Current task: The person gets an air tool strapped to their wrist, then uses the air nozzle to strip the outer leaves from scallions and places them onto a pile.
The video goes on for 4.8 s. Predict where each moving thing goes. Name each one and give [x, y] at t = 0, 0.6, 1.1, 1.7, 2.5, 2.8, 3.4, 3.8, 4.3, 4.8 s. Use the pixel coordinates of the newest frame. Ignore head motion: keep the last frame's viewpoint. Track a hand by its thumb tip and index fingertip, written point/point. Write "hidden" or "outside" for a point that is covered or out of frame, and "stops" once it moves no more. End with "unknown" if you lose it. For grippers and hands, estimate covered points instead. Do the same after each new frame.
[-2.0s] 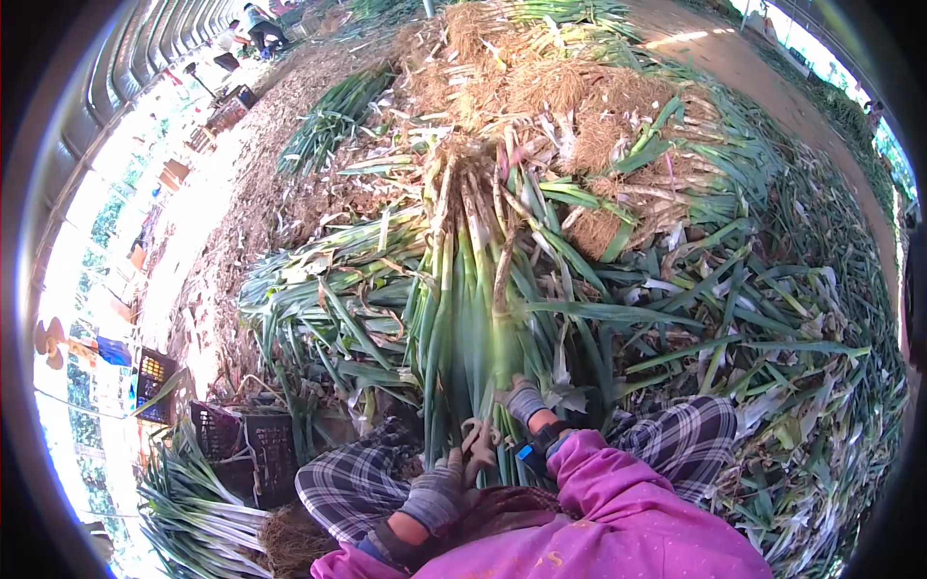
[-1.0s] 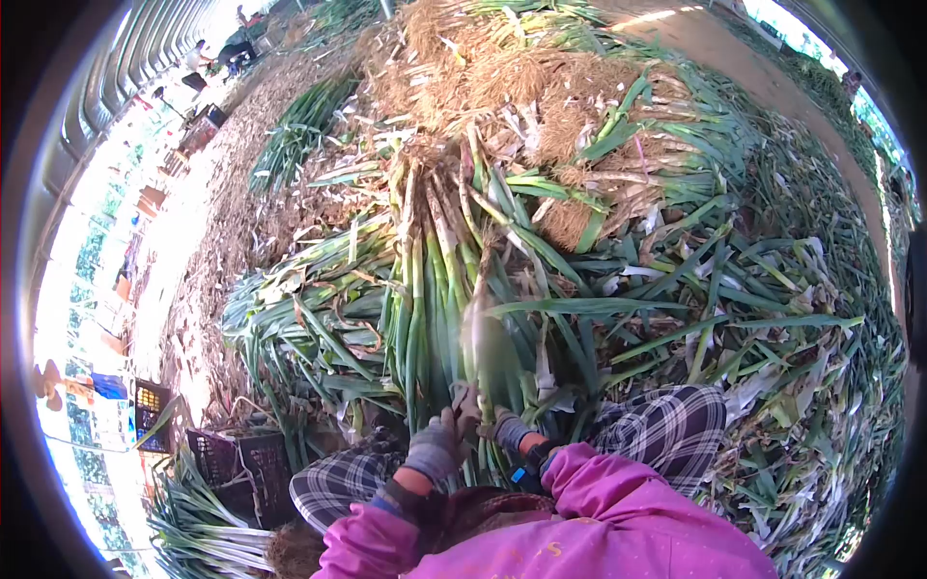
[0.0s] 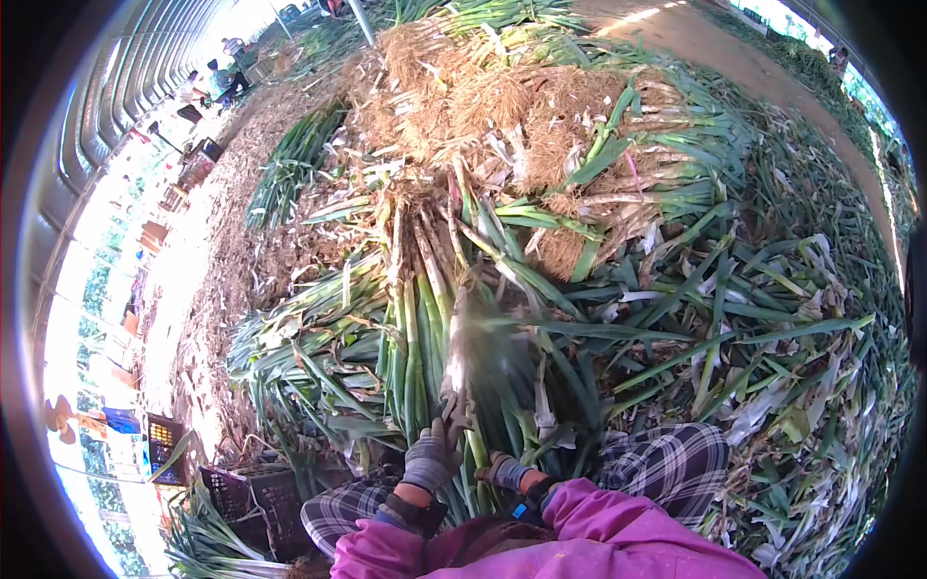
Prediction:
metal air gun: [455, 410] [448, 343] [437, 431] [416, 383] [430, 450] [420, 398] [444, 400] [446, 317] [444, 378] [432, 419]
thick scallion: [469, 413] [473, 404] [658, 323] [466, 316] [462, 353] [467, 359] [485, 378] [495, 393] [499, 402] [478, 408]
long scallion: hidden hidden hidden [441, 299] [433, 351] [443, 362] [464, 382] [474, 393] [475, 409] [467, 405]
left hand: [456, 450]/[450, 423] [446, 377]/[455, 357] [440, 476]/[420, 442] [425, 427]/[400, 394] [433, 486]/[409, 455] [423, 437]/[404, 405] [443, 429]/[430, 411] [452, 341]/[438, 330] [451, 412]/[434, 390] [449, 453]/[427, 433]
right hand: [474, 476]/[489, 458] [477, 471]/[491, 459] [602, 364]/[609, 349] [456, 360]/[467, 349] [450, 409]/[464, 403] [459, 416]/[472, 407] [481, 445]/[495, 438] [491, 452]/[506, 439] [497, 455]/[499, 452] [484, 493]/[476, 481]

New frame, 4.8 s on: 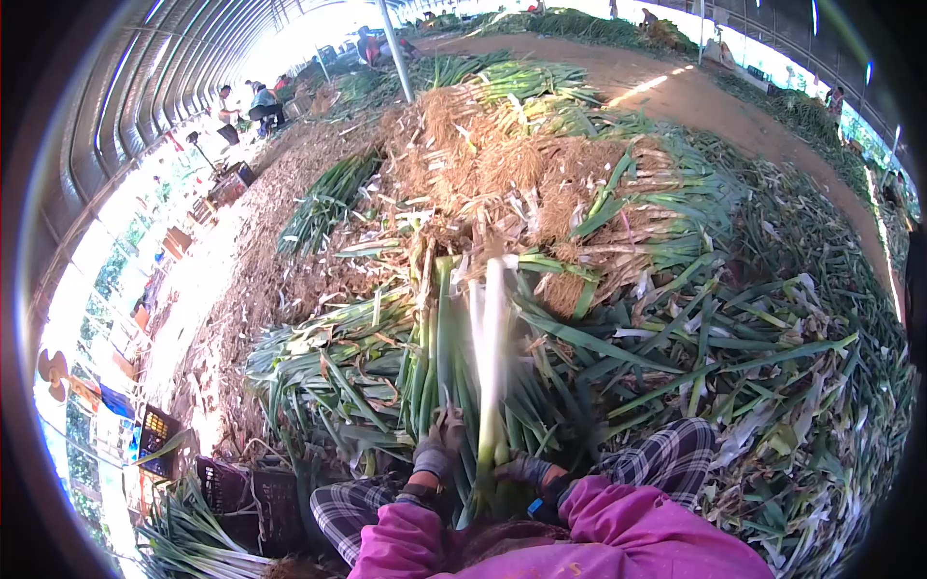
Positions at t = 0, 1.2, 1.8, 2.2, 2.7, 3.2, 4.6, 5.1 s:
metal air gun: [449, 413] hidden hidden hidden hidden [438, 426] [469, 403] [474, 411]
thick scallion: [491, 398] [361, 445] [286, 497] [281, 531] outside hidden hidden hidden
long scallion: [482, 394] [345, 388] [325, 472] [293, 522] outside hidden hidden hidden
slender scallion: hidden hidden hidden hidden hidden hidden [533, 309] [514, 314]
left hand: [461, 443]/[443, 427] [327, 472]/[329, 449] [231, 551]/[220, 542] outside outside [450, 461]/[425, 432] [481, 438]/[461, 420] [482, 434]/[457, 420]
right hand: [491, 474]/[484, 465] [358, 482]/[334, 451] [474, 382]/[404, 362] [185, 437]/[182, 420] [358, 444]/[355, 416] [532, 385]/[536, 380] [619, 282]/[624, 282] [518, 333]/[531, 328]

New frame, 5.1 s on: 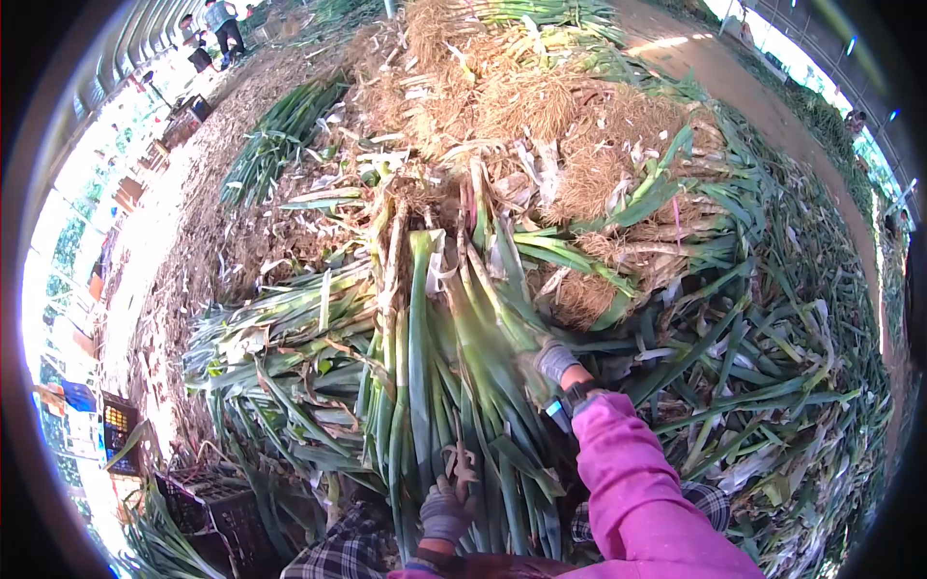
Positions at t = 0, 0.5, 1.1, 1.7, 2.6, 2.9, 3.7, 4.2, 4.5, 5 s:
metal air gun: [461, 468] [494, 562] [490, 522] [507, 402] [526, 572] [518, 568] [508, 412] [451, 455] [452, 474] [479, 523]
slender scallion: [519, 330] [503, 460] [509, 477] [508, 474] [525, 464] [526, 469] [529, 452] [489, 350] [485, 368] [518, 444]
long scallion: hidden hidden hidden hidden hidden hidden hidden [461, 384] [461, 384] [511, 515]
left hand: [473, 500]/[439, 478] outside/[463, 567] [495, 556]/[477, 535] [502, 439]/[508, 421] outside outside [515, 447]/[513, 425] [462, 488]/[431, 459] [462, 510]/[428, 478] [481, 554]/[453, 525]
right hand: [521, 355]/[536, 342] [496, 509]/[508, 492] [508, 533]/[510, 522] [514, 536]/[522, 520] [525, 506]/[526, 489] [529, 511]/[528, 499] [529, 503]/[550, 477] [484, 398]/[498, 379] [476, 419]/[491, 403] [500, 488]/[517, 471]

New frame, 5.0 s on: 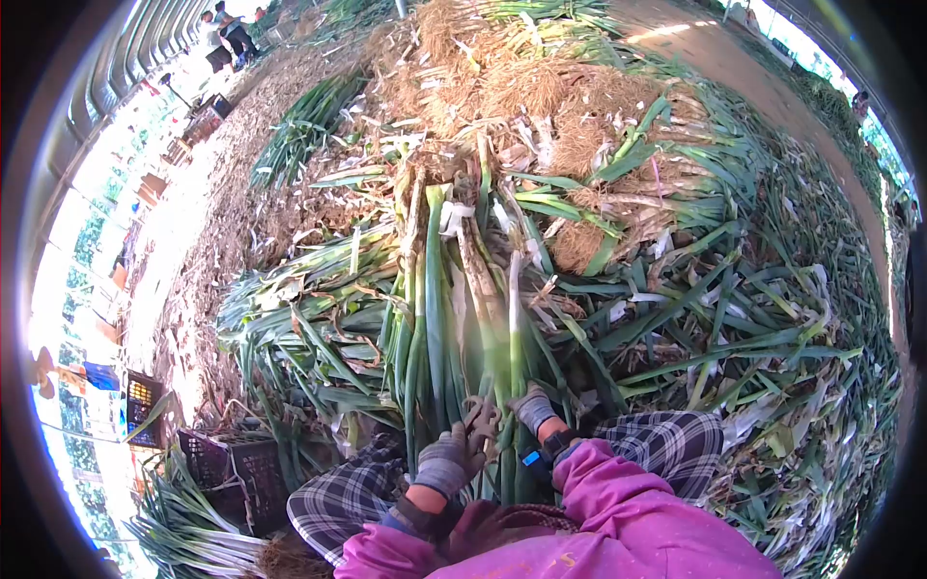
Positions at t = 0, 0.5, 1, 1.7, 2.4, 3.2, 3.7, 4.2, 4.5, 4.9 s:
metal air gun: [481, 423] [459, 311] [459, 271] [465, 275] [482, 413] [453, 330] [484, 428] [461, 328] [456, 277] [472, 318]
slender scallion: [517, 355] [518, 356] [522, 348] [533, 355] [646, 387] [539, 340] [544, 348] [541, 348] [543, 344] [560, 347]
long scallion: [497, 352] [503, 333] [510, 309] [520, 340] [631, 462] [503, 314] [513, 324] [508, 317] [509, 306] [529, 290]
left hand: [482, 454]/[458, 426] [471, 333]/[449, 323] [467, 293]/[466, 284] [472, 295]/[473, 283] [489, 447]/[463, 426] [468, 354]/[452, 339] [481, 463]/[465, 442] [475, 344]/[453, 334] [471, 292]/[452, 284] [481, 338]/[465, 315]
right hand: [503, 402]/[520, 390] [507, 404]/[521, 387] [514, 402]/[525, 387] [526, 408]/[536, 397] [603, 444]/[597, 427] [505, 384]/[515, 384] [510, 386]/[514, 388] [503, 395]/[513, 391] [503, 402]/[518, 399] [526, 406]/[531, 409]

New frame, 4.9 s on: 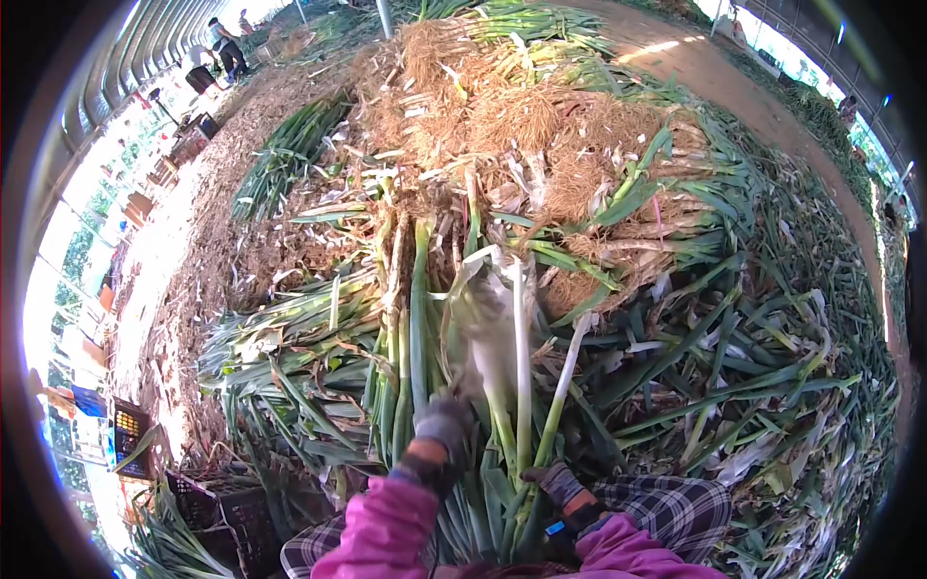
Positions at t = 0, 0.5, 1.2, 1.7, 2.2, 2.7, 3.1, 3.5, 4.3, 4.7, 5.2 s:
metal air gun: [461, 388] [461, 343] [471, 512] hidden hidden hidden hidden hidden hidden hidden hidden
slender scallion: [555, 413] [569, 418] [571, 442] [546, 440] [492, 416] [576, 536] [555, 519] [614, 566] [553, 578] outside outside
long scallion: [524, 405] [541, 417] [547, 438] [521, 440] [477, 395] [552, 521] [542, 498] [610, 550] [541, 566] [573, 576] outside
thick scallion: [500, 410] [506, 419] [504, 440] [477, 438] [463, 395] [535, 513] [546, 480] [617, 536] [540, 563] [550, 576] outside
left hand: [471, 410]/[452, 384] [472, 357]/[457, 345] [476, 551]/[450, 529] [472, 408]/[466, 396] [508, 454]/[494, 410] outside/[567, 558] [530, 570]/[536, 535] outside outside [568, 576]/[555, 560] outside
right hand: [519, 475]/[524, 476] [535, 485]/[535, 482] [546, 496]/[540, 495] [522, 517]/[518, 507] [491, 541]/[510, 506] [584, 385]/[585, 340] unknown

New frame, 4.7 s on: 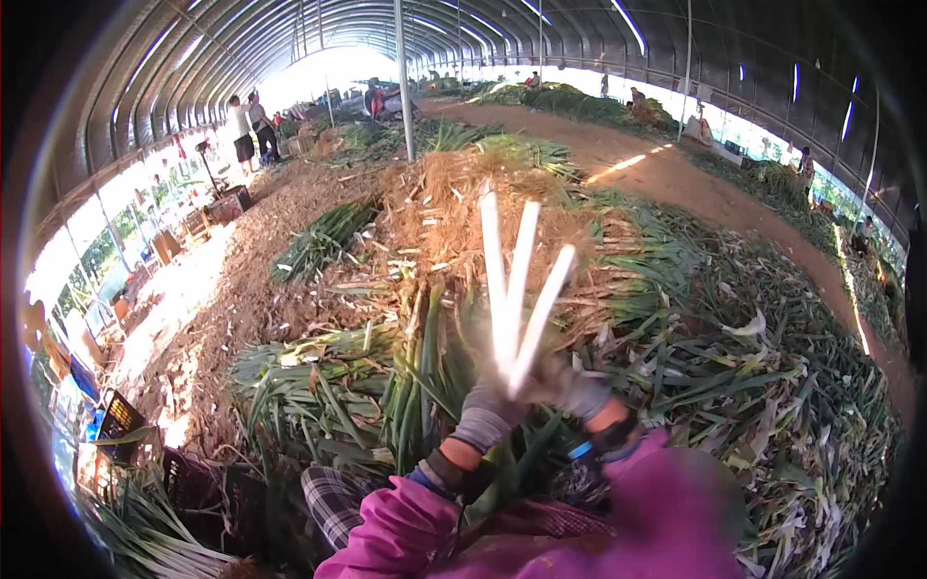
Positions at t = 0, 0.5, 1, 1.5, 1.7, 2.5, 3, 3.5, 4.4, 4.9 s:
metal air gun: hidden hidden hidden hidden hidden hidden [435, 412] [441, 404] [442, 395] [478, 423]
slender scallion: [524, 359] [468, 407] [412, 420] hidden hidden hidden hidden hidden hidden hidden
long scallion: [511, 333] [446, 411] [407, 422] hidden hidden hidden hidden hidden hidden hidden
thick scallion: [501, 330] [430, 414] [404, 425] hidden hidden hidden hidden hidden hidden hidden
thin scallion: hidden hidden hidden hidden hidden hidden [463, 333] [463, 333] [463, 333] [479, 382]
left hand: [521, 393]/[510, 372] [414, 379]/[440, 353] [384, 322]/[391, 305] unknown
right hand: [517, 397]/[509, 351] [451, 444]/[434, 423] [425, 414]/[417, 382] [490, 286]/[492, 267] [490, 313]/[494, 300] [500, 374]/[496, 365] [489, 400]/[490, 394] [491, 387]/[504, 364] [507, 394]/[507, 389] [486, 413]/[496, 413]

